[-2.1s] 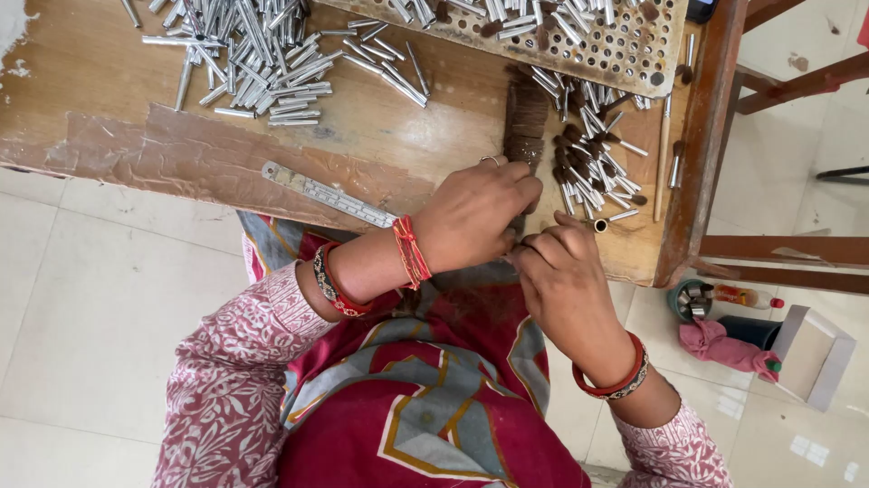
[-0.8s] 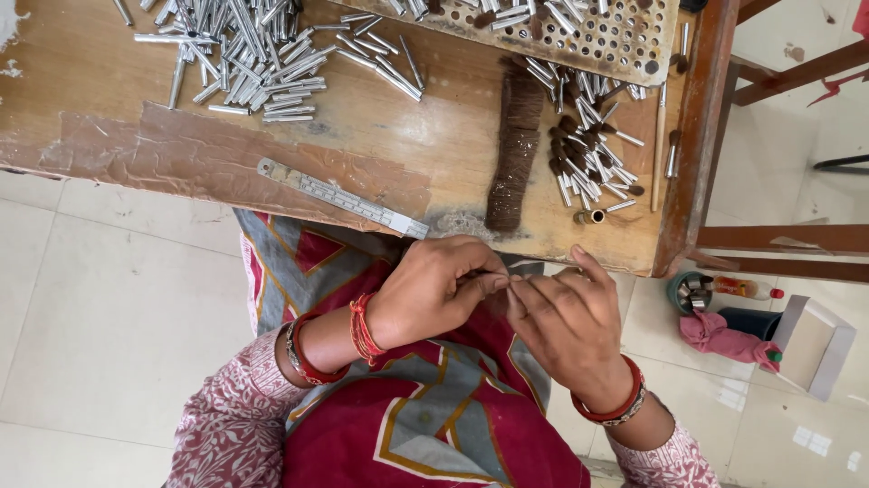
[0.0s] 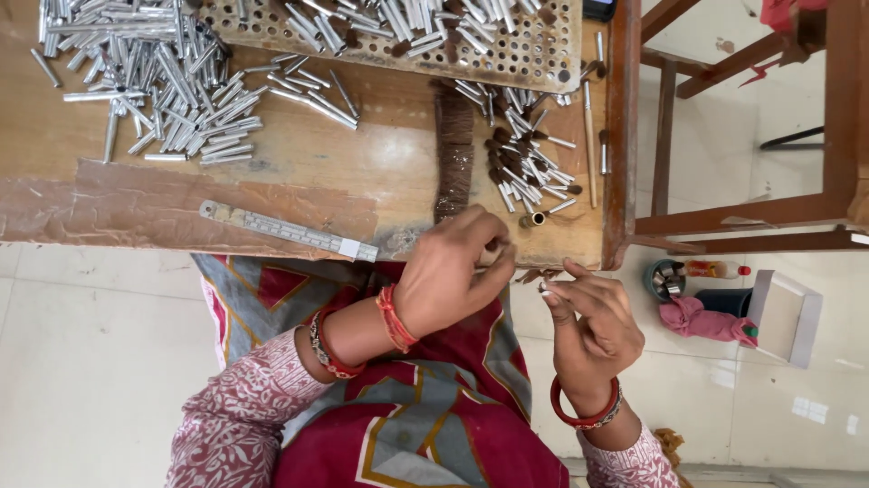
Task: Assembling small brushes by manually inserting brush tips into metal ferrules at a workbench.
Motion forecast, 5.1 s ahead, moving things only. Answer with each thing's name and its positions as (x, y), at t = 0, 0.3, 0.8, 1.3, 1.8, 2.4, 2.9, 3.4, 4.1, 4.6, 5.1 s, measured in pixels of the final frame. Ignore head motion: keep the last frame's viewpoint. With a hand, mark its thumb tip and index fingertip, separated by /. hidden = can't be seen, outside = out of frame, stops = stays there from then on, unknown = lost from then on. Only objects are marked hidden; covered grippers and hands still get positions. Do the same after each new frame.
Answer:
small brass shaping cup: (532, 220) (533, 216) (462, 273) (433, 286) (427, 290) (426, 289) (438, 267) (431, 267) stops
tuft of brown bristles: (543, 285) (551, 280) (490, 278) (451, 283) (443, 288) (442, 284) (442, 268) (435, 266) (439, 260) (437, 259) (431, 260)
silver metal ferrule: hidden hidden hidden hidden hidden hidden hidden hidden (327, 138) (304, 184) (304, 184)
left hand: (510, 253)/(500, 240) (532, 231)/(525, 215) (449, 283)/(453, 259) (416, 298)/(425, 274) (421, 305)/(416, 270) (419, 305)/(408, 257) (341, 177)/(336, 157) (303, 128)/(315, 113) (300, 177)/(311, 143) (417, 282)/(405, 251) (425, 276)/(418, 257)
right hand: (547, 286)/(552, 283) (552, 286)/(559, 280) (503, 284)/(501, 276) (461, 289)/(461, 275) (444, 312)/(445, 273) (442, 306)/(450, 264) (437, 274)/(436, 253) (432, 277)/(432, 259) (435, 268)/(433, 249) (440, 270)/(431, 248) (441, 282)/(428, 249)

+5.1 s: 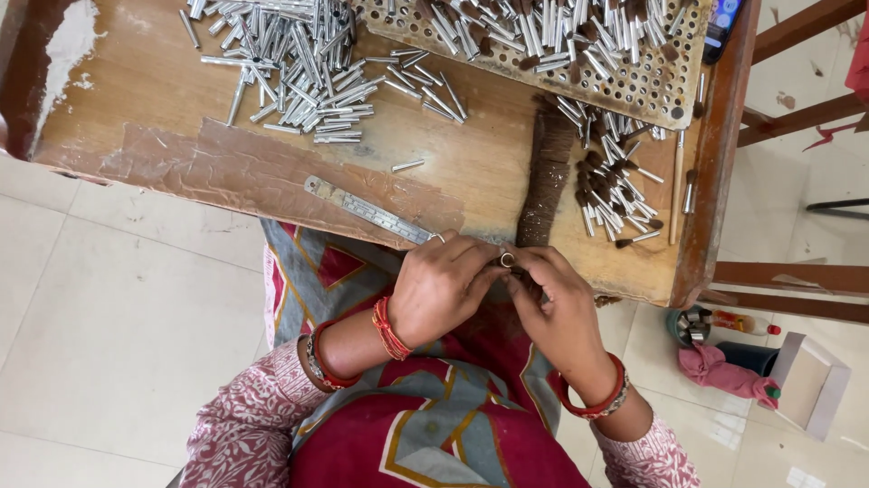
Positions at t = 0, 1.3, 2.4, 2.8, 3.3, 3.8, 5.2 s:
tuft of brown bristles: (508, 259) (517, 298) (500, 319) (513, 305) (522, 304) stops
silver metal ferrule: (407, 165) (407, 165) (407, 165) (413, 157) (502, 295) (512, 301) (510, 298)
left hand: (501, 273)/(498, 254) (499, 295)/(514, 304) (494, 314)/(496, 317) (394, 159)/(397, 155) (493, 288)/(496, 272) (497, 289)/(500, 285) (493, 290)/(491, 279)
right hand: (511, 281)/(506, 247) (530, 303)/(529, 290) (512, 325)/(510, 303) (522, 309)/(525, 294) (535, 309)/(538, 298) (534, 308)/(539, 298) (504, 313)/(535, 257)

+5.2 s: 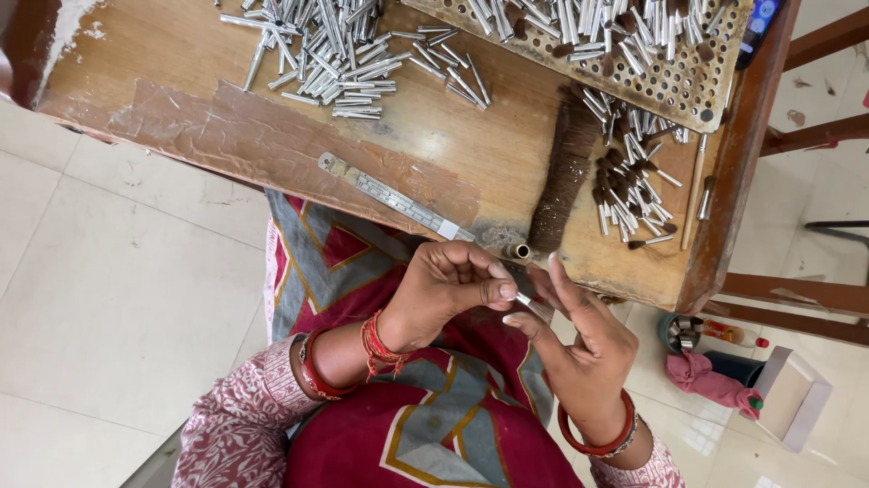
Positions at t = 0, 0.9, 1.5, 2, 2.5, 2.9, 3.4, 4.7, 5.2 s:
silver metal ferrule: (521, 297) (523, 289) (519, 269) (485, 224) (489, 222) (507, 246) (509, 241) (529, 278) (506, 276)
thin wooden stick: (694, 191) (694, 191) (694, 191) (707, 147) (554, 285) (537, 280) (663, 230) (680, 249) (680, 249)
left hand: (503, 288)/(501, 277) (501, 284)/(502, 274) (497, 275)/(504, 259) (474, 231)/(480, 219) (485, 229)/(486, 218) (498, 250)/(494, 238) (503, 257)/(508, 233) (519, 296)/(513, 273) (444, 262)/(450, 228)
right hand: (514, 312)/(550, 257) (526, 324)/(553, 287) (529, 286)/(545, 264) (705, 156)/(739, 141) (565, 307)/(560, 277) (542, 299)/(537, 272) (661, 253)/(659, 220) (529, 293)/(533, 277) (512, 291)/(516, 274)

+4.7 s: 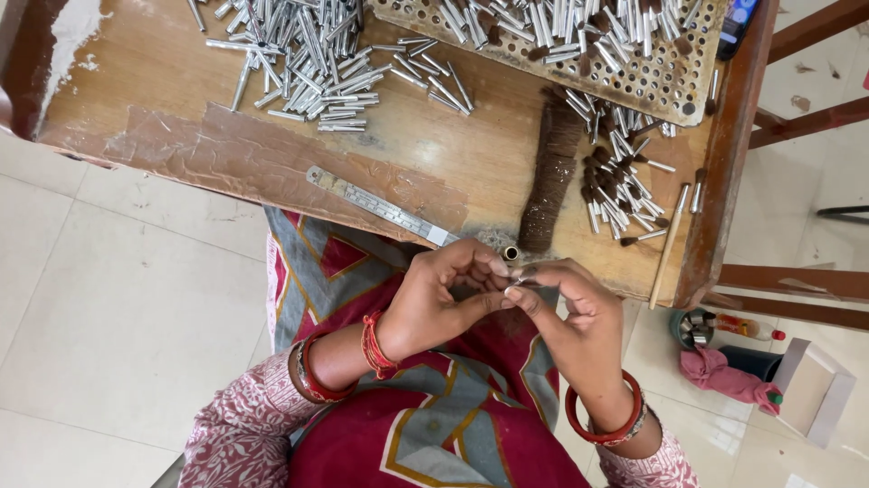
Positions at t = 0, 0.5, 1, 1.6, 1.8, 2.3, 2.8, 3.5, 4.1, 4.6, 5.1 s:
silver metal ferrule: (516, 279) (493, 278) (467, 267) (461, 265) (462, 265) (467, 274) (472, 282) (476, 297) (483, 303) stops
left hand: (508, 297)/(501, 274) (432, 266)/(436, 232) (415, 259)/(427, 229) (413, 262)/(426, 232) (413, 261)/(425, 231) (437, 280)/(428, 249) (471, 293)/(469, 277) (478, 300)/(483, 288) (484, 307)/(488, 296) stops
right hand: (518, 293)/(521, 278) (501, 292)/(505, 275) (479, 280)/(478, 260) (476, 278)/(472, 259) (477, 280)/(473, 261) (479, 288)/(483, 269) (505, 287)/(505, 269) (522, 279)/(516, 260) (509, 289)/(508, 276) (514, 289)/(512, 283) (531, 294)/(518, 276)

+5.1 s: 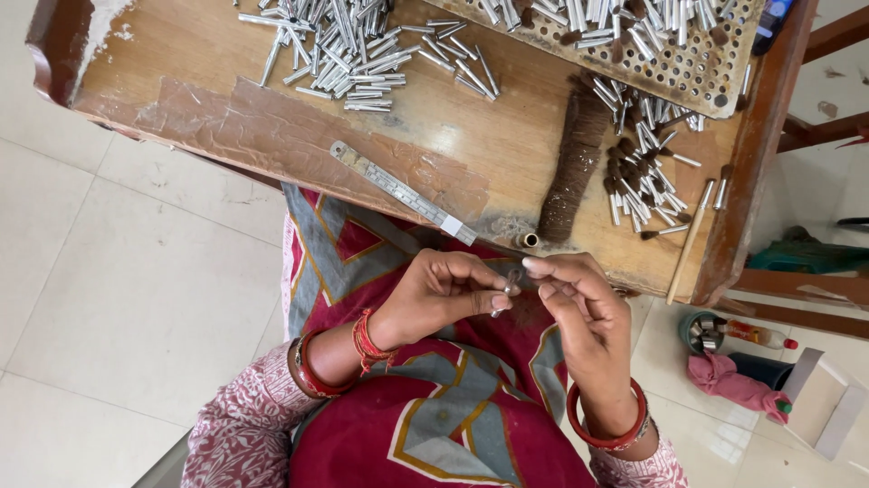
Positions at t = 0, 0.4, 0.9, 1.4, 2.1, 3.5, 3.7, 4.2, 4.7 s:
silver metal ferrule: (502, 298) (502, 297) (572, 261) (697, 198) stops
tuft of brown bristles: hidden hidden hidden hidden (561, 237) (559, 240) (561, 242) (549, 258) (547, 275)
left hand: (498, 301)/(506, 288) (500, 293)/(501, 283) (474, 222)/(493, 239) (552, 221)/(559, 216) (552, 235)/(561, 218) (554, 232)/(569, 205) (552, 232)/(569, 208) (559, 225)/(581, 206) (516, 268)/(506, 255)
right hand: (548, 292)/(535, 273) (505, 312)/(523, 295) (572, 280)/(585, 263) (578, 290)/(554, 264) (565, 266)/(562, 252) (563, 265)/(563, 248) (561, 263)/(561, 251) (560, 271)/(560, 256) (550, 280)/(553, 269)

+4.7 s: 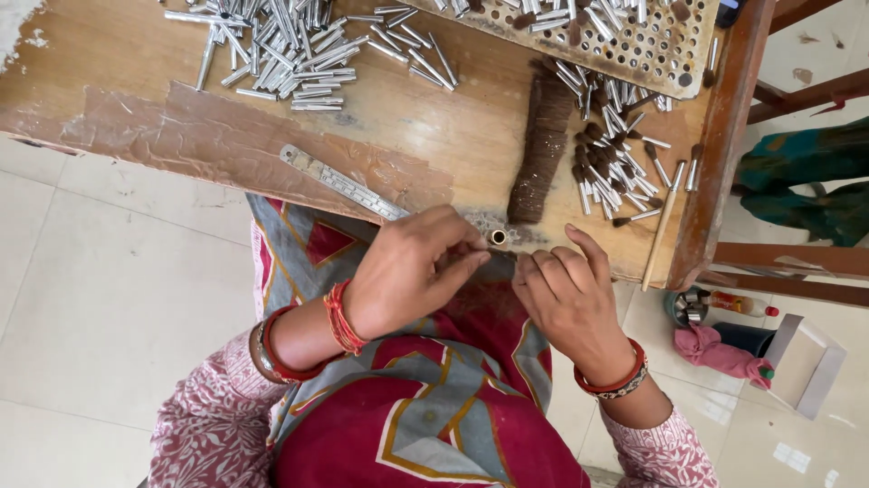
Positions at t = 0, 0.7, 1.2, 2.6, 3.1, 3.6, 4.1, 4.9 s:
small brass shaping cup: (497, 237) (497, 237) (497, 237) (495, 259) (505, 246) (504, 247) (505, 236) (508, 243)
tuft of brown bristles: (517, 263) (519, 296) (532, 281) (513, 257) (512, 242) (510, 244) (509, 236) (512, 243)
left hand: (481, 262)/(470, 249) (504, 296)/(498, 298) (476, 270)/(470, 256) (487, 269)/(498, 216) (463, 206)/(465, 175) (403, 99)/(423, 78) (452, 189)/(444, 171) (495, 264)/(486, 236)
right hand: (521, 268)/(522, 257) (504, 310)/(519, 279) (537, 284)/(542, 273) (510, 279)/(518, 244) (509, 253)/(511, 235) (508, 255)/(511, 237) (500, 246)/(505, 229) (511, 256)/(511, 232)

